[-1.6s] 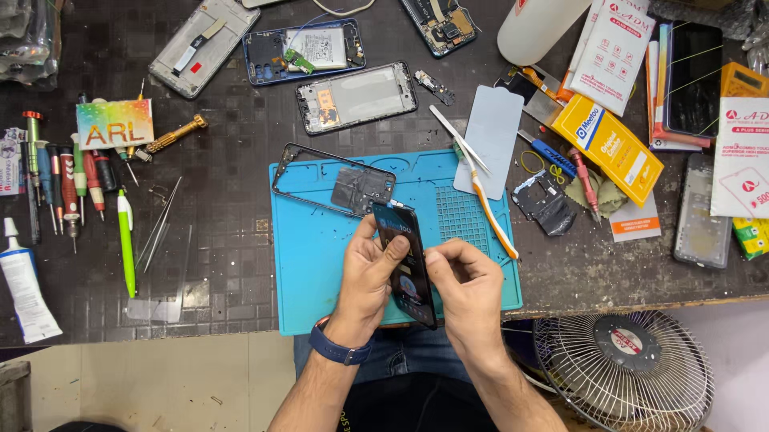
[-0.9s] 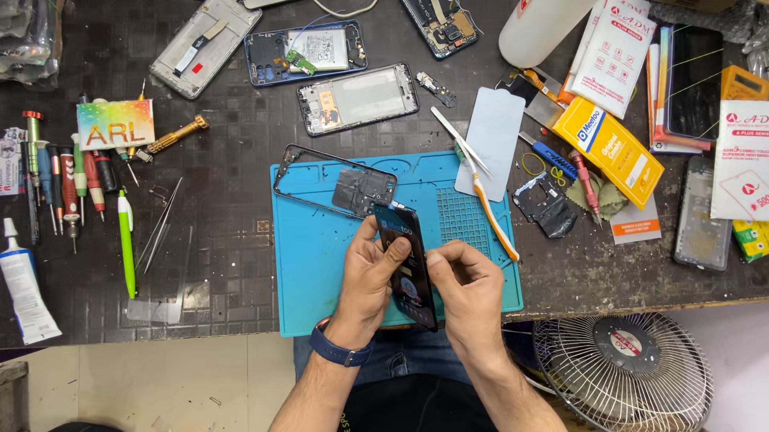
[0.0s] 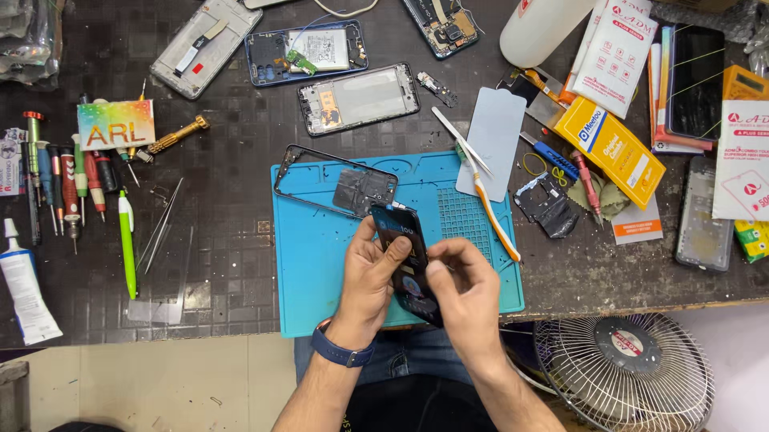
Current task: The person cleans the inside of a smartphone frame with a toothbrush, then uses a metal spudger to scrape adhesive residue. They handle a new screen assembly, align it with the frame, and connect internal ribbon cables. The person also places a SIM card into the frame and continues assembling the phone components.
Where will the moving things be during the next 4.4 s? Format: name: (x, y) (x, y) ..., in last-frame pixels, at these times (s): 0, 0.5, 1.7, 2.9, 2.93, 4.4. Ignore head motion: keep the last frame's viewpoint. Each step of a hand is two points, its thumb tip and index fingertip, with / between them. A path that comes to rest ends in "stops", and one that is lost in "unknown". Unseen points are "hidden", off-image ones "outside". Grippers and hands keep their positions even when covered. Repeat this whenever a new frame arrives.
smartphone with exposed battery and circuits: (407, 264) (401, 269) (395, 311) (387, 296) (386, 296) (386, 288)
left hand: (406, 240)/(398, 220) (392, 251)/(394, 227) (232, 311)/(273, 280) (245, 287)/(259, 280) (245, 286)/(259, 279) (290, 159)/(280, 146)
right hand: (429, 263)/(429, 252) (410, 293)/(428, 277) (417, 329)/(409, 330) (415, 328)/(399, 311) stops

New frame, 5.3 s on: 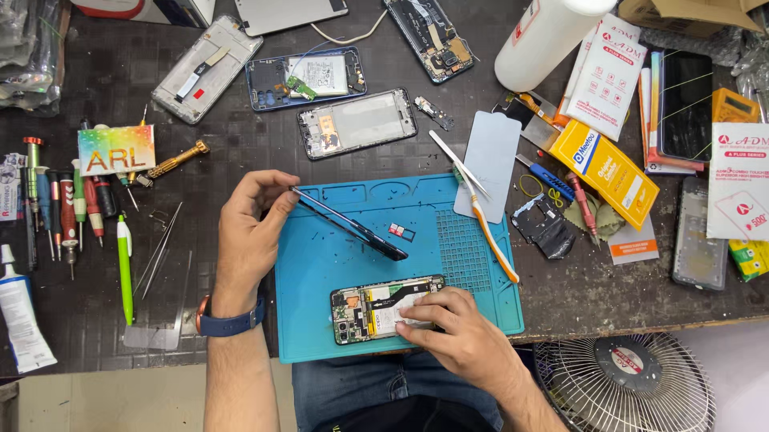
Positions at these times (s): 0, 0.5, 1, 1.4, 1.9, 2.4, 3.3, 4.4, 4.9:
black hollow phone frame: (348, 223) (344, 210) (375, 217) (393, 264) (387, 249) (398, 222) (318, 200) (289, 207) (286, 208)
left hand: (296, 194)/(292, 182) (284, 185)/(277, 175) (304, 201)/(304, 185) (332, 221)/(339, 206) (324, 209)/(336, 201) (320, 233)/(332, 179) (295, 234)/(274, 160) (255, 241)/(244, 163) (248, 245)/(236, 161)
right hand: (420, 343)/(400, 327) (415, 345)/(399, 327) (420, 334)/(444, 283) (412, 318)/(475, 242) (430, 297)/(454, 233) (451, 269)/(456, 213) (383, 248)/(387, 161) (346, 248)/(342, 233) (393, 233)/(383, 214)

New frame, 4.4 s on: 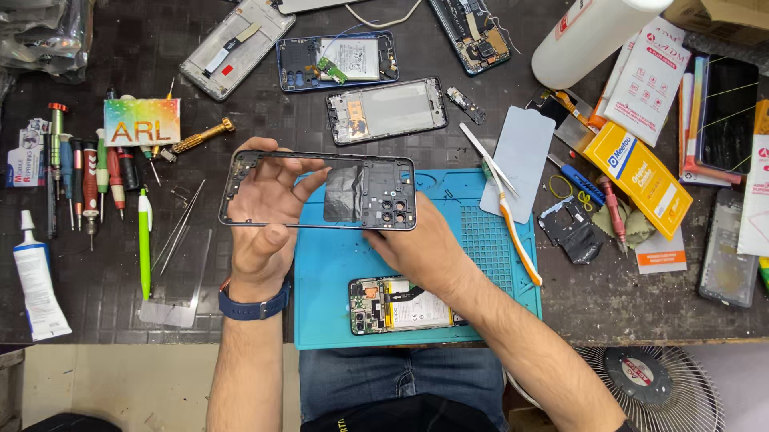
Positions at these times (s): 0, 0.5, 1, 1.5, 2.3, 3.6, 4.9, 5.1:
black hollow phone frame: (318, 191) (316, 192) (326, 196) (340, 210) (322, 222) (309, 206) (434, 384) (442, 396)
left hand: (284, 224)/(274, 142) (278, 228)/(266, 139) (295, 239)/(277, 147) (329, 269)/(276, 190) (324, 286)/(298, 190) (278, 270)/(244, 152) outside/(365, 384) outside/(364, 412)
right hand: (367, 237)/(365, 222) (415, 224)/(408, 205) (387, 248)/(383, 216) (387, 253)/(385, 236) (465, 176)/(467, 164) (538, 185)/(530, 181) (472, 388)/(489, 380) (470, 404)/(484, 396)

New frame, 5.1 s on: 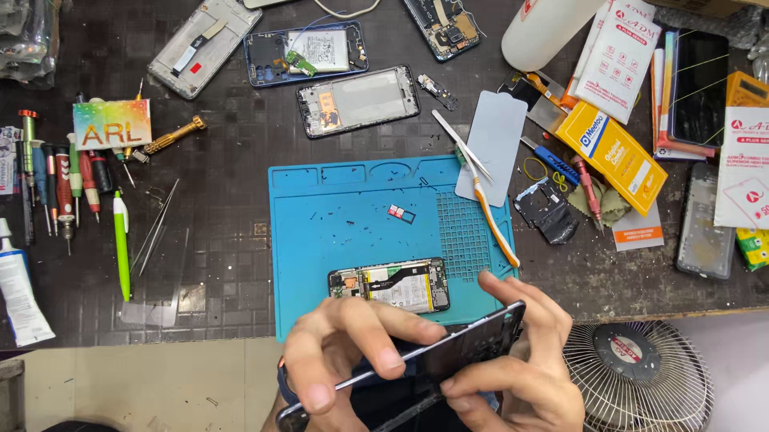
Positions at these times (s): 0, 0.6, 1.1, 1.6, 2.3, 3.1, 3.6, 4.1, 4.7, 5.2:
black hollow phone frame: (406, 374) (404, 381) (402, 385) (391, 384) (422, 300) (425, 242) (381, 162) (350, 145) (336, 139) (341, 141)
left hand: outside/(319, 390) outside/(307, 409) outside/(298, 409) outside/(283, 387) (382, 325)/(382, 257) (405, 272)/(401, 260) (323, 185)/(320, 172) (307, 151)/(305, 138) (287, 152)/(284, 139) (294, 154)/(290, 142)
right hand: (440, 383)/(452, 374) (439, 385)/(451, 377) (440, 411)/(443, 397) (463, 416)/(483, 392) (487, 290)/(485, 277) (459, 292)/(479, 276) (438, 259)/(458, 228) (416, 233)/(416, 217) (351, 225)/(353, 218) (396, 202)/(400, 197)

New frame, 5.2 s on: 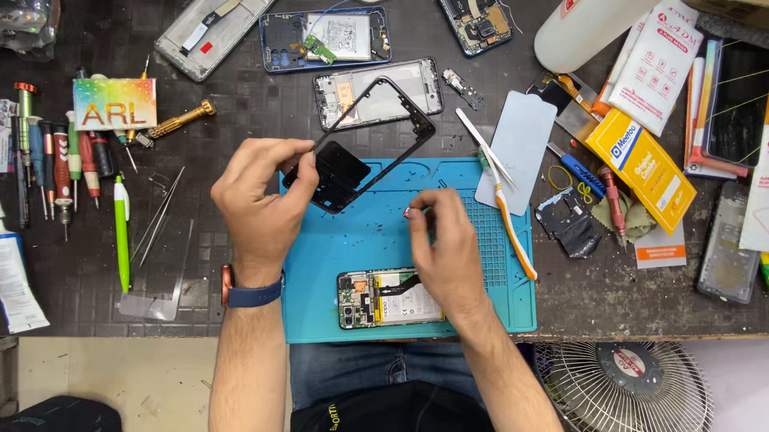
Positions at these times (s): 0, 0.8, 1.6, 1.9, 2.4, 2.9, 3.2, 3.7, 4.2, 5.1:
black hollow phone frame: (361, 144) (362, 143) (353, 135) (348, 132) (361, 144) (375, 159) (403, 193) (404, 193) (400, 200) (392, 219)
left hand: (308, 155)/(305, 142) (313, 159)/(307, 147) (301, 154)/(295, 142) (293, 152)/(287, 142) (310, 161)/(304, 148) (328, 169)/(325, 156) (362, 195)/(361, 183) (363, 194)/(361, 181) (365, 198)/(366, 185) (376, 216)/(377, 202)
right hand: (413, 211)/(418, 205) (417, 222)/(422, 210) (422, 222)/(419, 216) (423, 220)/(425, 217) (432, 227)/(430, 219) (452, 218)/(444, 218) (466, 221)/(451, 224) (472, 221)/(454, 225) (437, 227)/(443, 222) (401, 245)/(398, 234)

